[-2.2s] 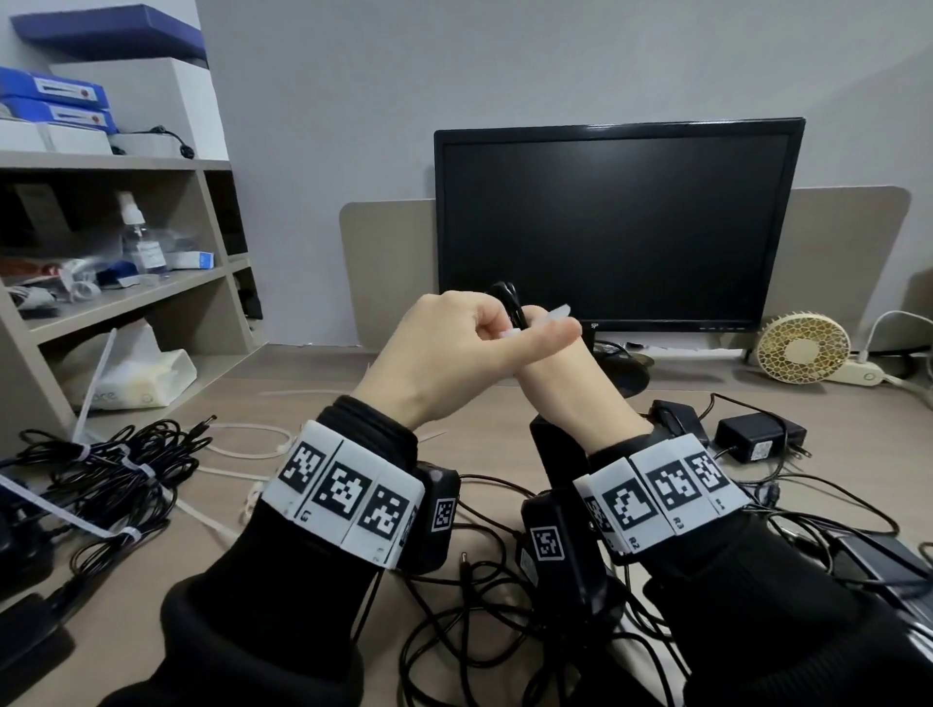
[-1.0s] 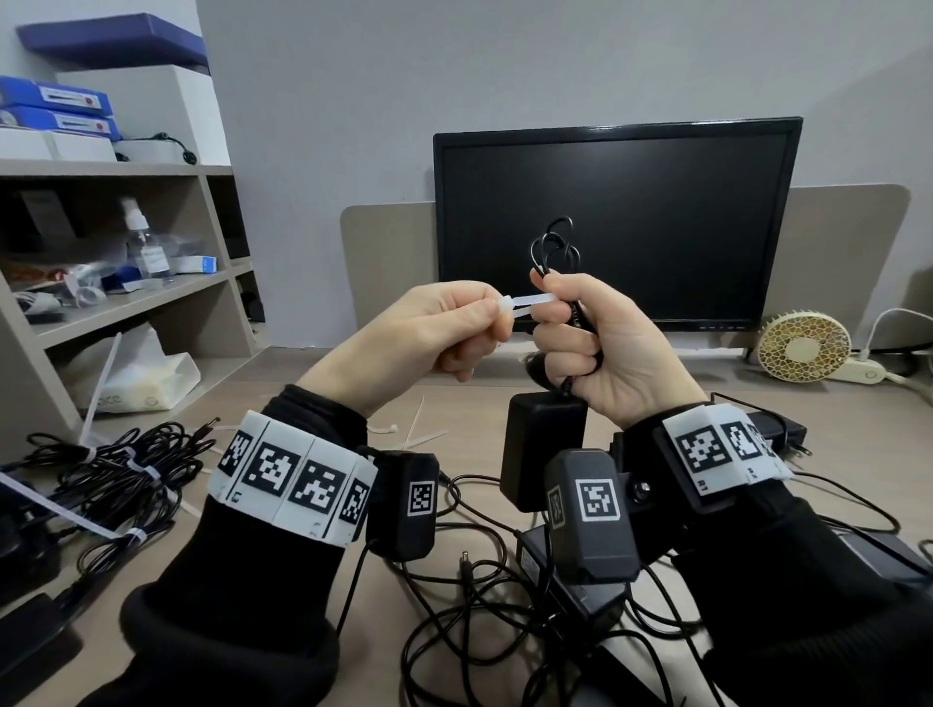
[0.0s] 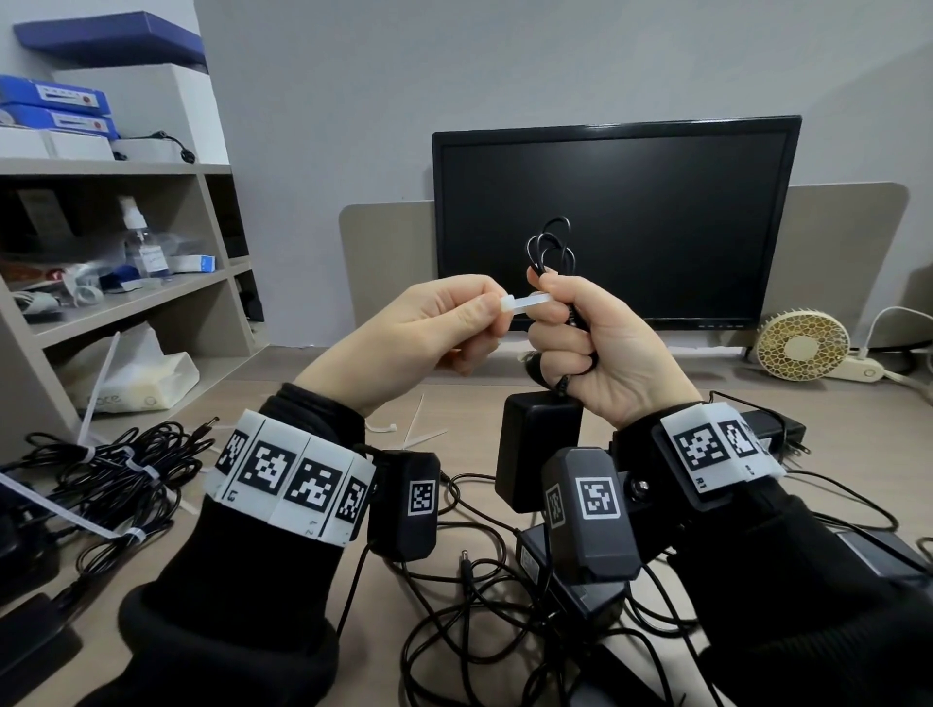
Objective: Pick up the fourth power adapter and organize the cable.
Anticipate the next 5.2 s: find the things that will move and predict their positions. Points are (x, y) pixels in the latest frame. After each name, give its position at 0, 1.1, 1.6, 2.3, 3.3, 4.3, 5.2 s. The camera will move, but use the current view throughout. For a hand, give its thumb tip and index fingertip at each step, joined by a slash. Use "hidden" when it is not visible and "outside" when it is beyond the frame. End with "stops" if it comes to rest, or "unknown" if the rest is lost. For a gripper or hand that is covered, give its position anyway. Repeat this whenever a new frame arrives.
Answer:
black power adapter with cable: (536, 443) (547, 437) (545, 438) (539, 442) (547, 435) (584, 420) (426, 452)
white zip tie: (525, 300) (525, 298) (520, 297) (517, 299) (516, 308) (513, 327) (433, 269)
left hand: (498, 301)/(500, 340) (496, 300)/(502, 335) (489, 292)/(501, 332) (491, 301)/(503, 339) (505, 299)/(500, 339) (451, 344)/(456, 368) (415, 258)/(369, 324)
right hand: (545, 279)/(554, 284) (552, 270)/(552, 275) (551, 269)/(550, 274) (545, 273)/(550, 282) (522, 276)/(540, 284) (550, 288)/(573, 307) (392, 255)/(411, 287)

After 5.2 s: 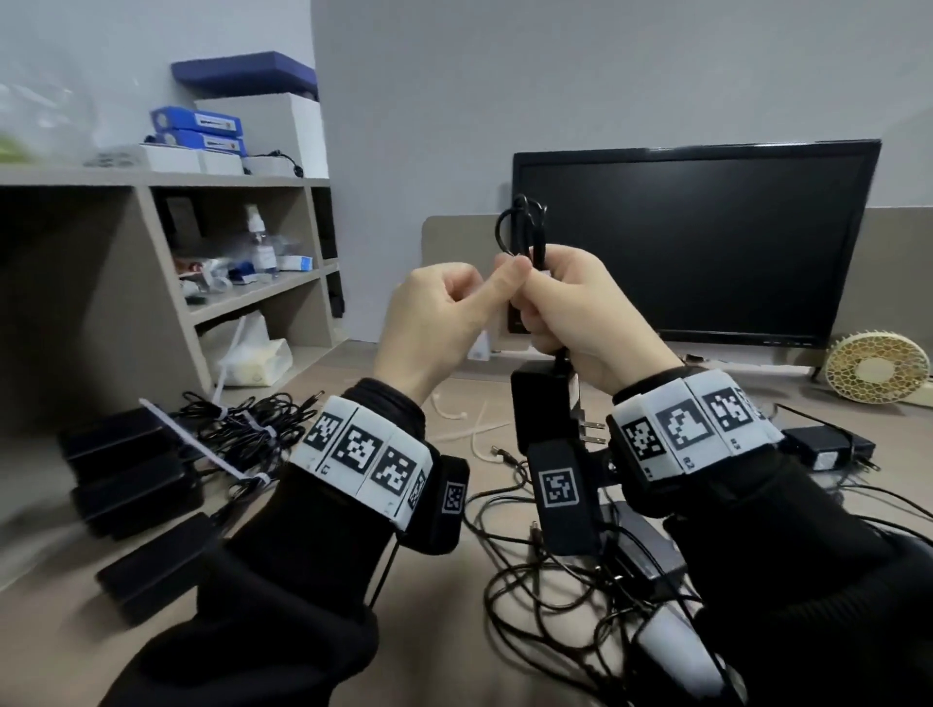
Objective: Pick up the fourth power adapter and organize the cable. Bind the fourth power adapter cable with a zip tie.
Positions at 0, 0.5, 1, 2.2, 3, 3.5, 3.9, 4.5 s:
black power adapter with cable: (544, 404) (185, 448) (146, 528) hidden (220, 500) stops
white zip tie: (528, 271) (264, 275) (250, 438) (256, 447) stops
black power adapter with cable: (609, 532) (609, 532) (609, 532) (609, 532) (553, 404) (604, 421) (598, 394) (651, 398)
left hand: (531, 259)/(482, 311) (256, 474)/(233, 389) (168, 535)/(157, 494) (569, 503)/(597, 488) (565, 348)/(559, 344) (569, 307)/(572, 304) (602, 339)/(597, 326) (532, 339)/(518, 362)
right hand: (502, 257)/(517, 284) (249, 285)/(247, 295) (246, 451)/(260, 475) (619, 414)/(627, 431) (553, 346)/(529, 343) (548, 343)/(555, 351) (607, 304)/(613, 315) (631, 312)/(623, 313)

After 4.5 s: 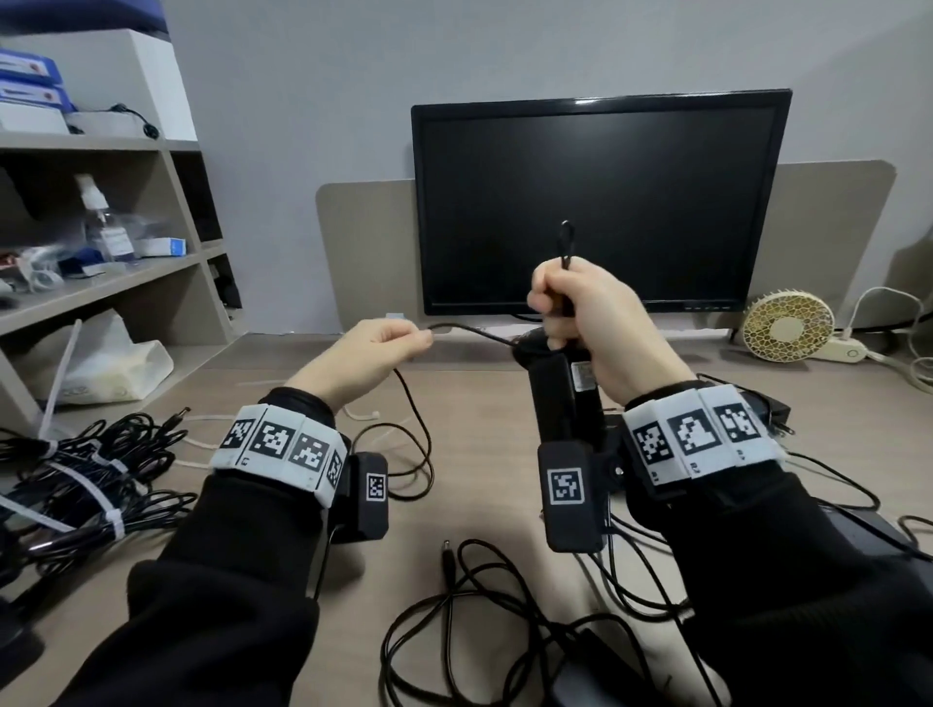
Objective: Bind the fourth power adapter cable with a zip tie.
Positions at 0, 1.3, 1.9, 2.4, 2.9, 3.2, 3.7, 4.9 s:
black power adapter with cable: (564, 394) (512, 418) (560, 385) (523, 425) (522, 438) (541, 420) (548, 389) (528, 414)
left hand: (434, 327)/(419, 356) (509, 289)/(517, 310) (457, 365)/(439, 396) (454, 261)/(462, 297) (462, 247)/(482, 264) (535, 343)/(511, 325) (485, 357)/(453, 398) (473, 329)/(485, 347)
right hand: (541, 290)/(530, 292) (484, 290)/(478, 311) (573, 249)/(575, 262) (473, 309)/(463, 328) (445, 318)/(443, 343) (498, 288)/(499, 313) (574, 267)/(585, 268) (501, 275)/(502, 299)

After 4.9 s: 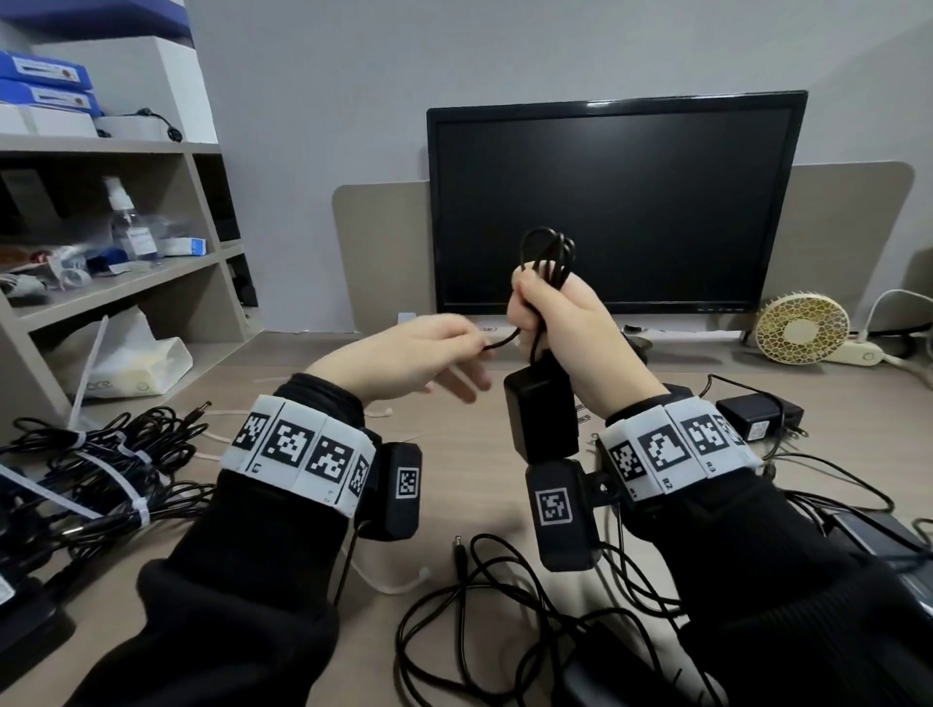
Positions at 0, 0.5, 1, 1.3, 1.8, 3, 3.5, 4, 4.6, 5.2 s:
black power adapter with cable: (541, 411) (526, 420) (528, 435) (532, 434) (537, 436) (514, 406) (504, 414) (486, 409) (487, 391) (530, 401)
white zip tie: hidden hidden hidden hidden hidden (392, 447) (407, 252) (362, 240) (429, 251) (482, 280)
left hand: (487, 327)/(499, 345) (489, 365)/(477, 367) (506, 326)/(485, 301) (522, 326)/(497, 306) (522, 329)/(514, 327) (348, 463)/(345, 463) (399, 289)/(392, 275) (375, 227)/(383, 228) (426, 243)/(448, 236) (498, 292)/(496, 284)
right hand: (516, 274)/(517, 298) (516, 287)/(504, 298) (489, 284)/(482, 324) (501, 248)/(468, 347) (529, 226)/(464, 350) (472, 310)/(473, 327) (463, 316)/(465, 331) (463, 308)/(461, 323) (474, 290)/(466, 288) (501, 290)/(491, 311)

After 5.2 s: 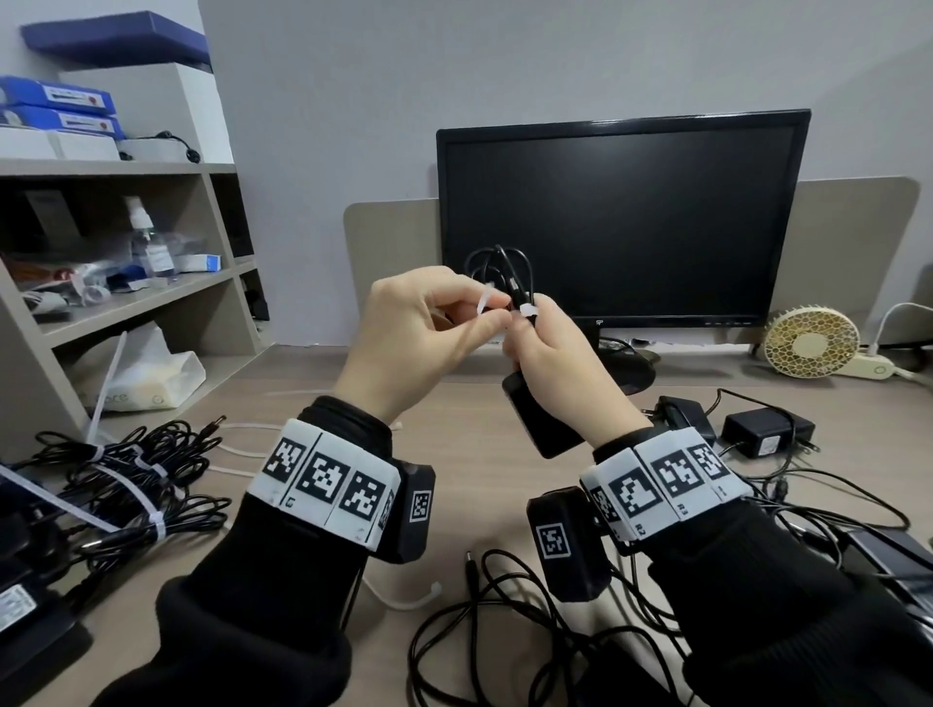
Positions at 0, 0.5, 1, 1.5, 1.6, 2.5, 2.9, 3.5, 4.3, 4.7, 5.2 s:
black power adapter with cable: (541, 417) (540, 423) (533, 418) (535, 423) (544, 420) (509, 435) (514, 436) (512, 438) (519, 435) stops
white zip tie: (493, 299) (487, 309) (463, 322) (487, 344) (468, 327) (480, 344) (482, 346) (482, 345) (484, 335) stops
left hand: (509, 310)/(507, 303) (494, 309)/(493, 321) (498, 308)/(504, 318) (476, 323)/(471, 361) (457, 287)/(462, 318) (459, 329)/(460, 351) (471, 324)/(464, 348) (473, 333)/(469, 339) (484, 322)/(483, 353) (476, 320)/(472, 354) (475, 329)/(474, 345)
right hand: (511, 308)/(501, 329) (508, 315)/(497, 331) (506, 296)/(511, 321) (522, 299)/(517, 322) (525, 302)/(517, 323) (499, 307)/(493, 330) (500, 310)/(498, 336) (497, 307)/(496, 331) (493, 314)/(505, 333) (496, 310)/(496, 332) (494, 319)/(500, 341)

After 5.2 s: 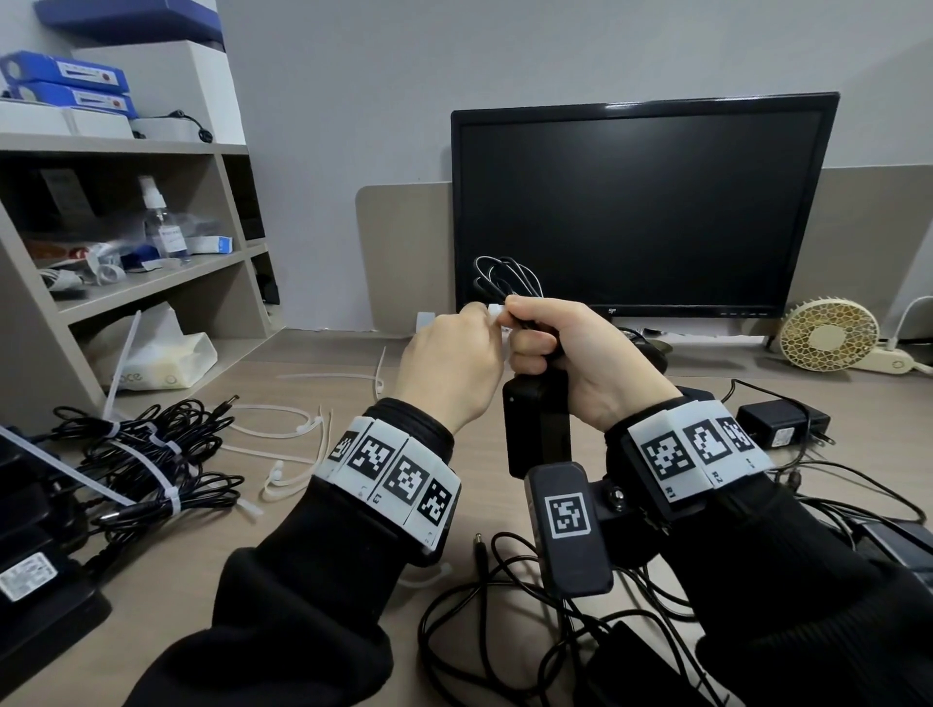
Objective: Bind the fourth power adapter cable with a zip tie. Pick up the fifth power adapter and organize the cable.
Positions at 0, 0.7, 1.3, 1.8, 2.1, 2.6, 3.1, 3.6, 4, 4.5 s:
black power adapter with cable: (536, 421) (559, 405) (561, 399) (553, 404) (576, 378) (611, 391) (516, 366) (31, 416) outside outside
white zip tie: (499, 318) (521, 308) (521, 299) (554, 263) (569, 287) (521, 289) (413, 262) outside outside outside
left hand: (489, 312)/(487, 329) (516, 293)/(503, 308) (488, 258)/(473, 308) (516, 247)/(539, 292) (505, 294)/(504, 339) (435, 287)/(440, 326) (387, 328)/(366, 315) outside outside outside
right hand: (509, 302)/(515, 324) (531, 293)/(538, 306) (531, 286)/(553, 312) (552, 266)/(554, 301) (590, 268)/(615, 292) (580, 280)/(588, 319) (482, 246)/(493, 259) (104, 323)/(103, 330) (35, 433)/(28, 452) (89, 451)/(70, 454)

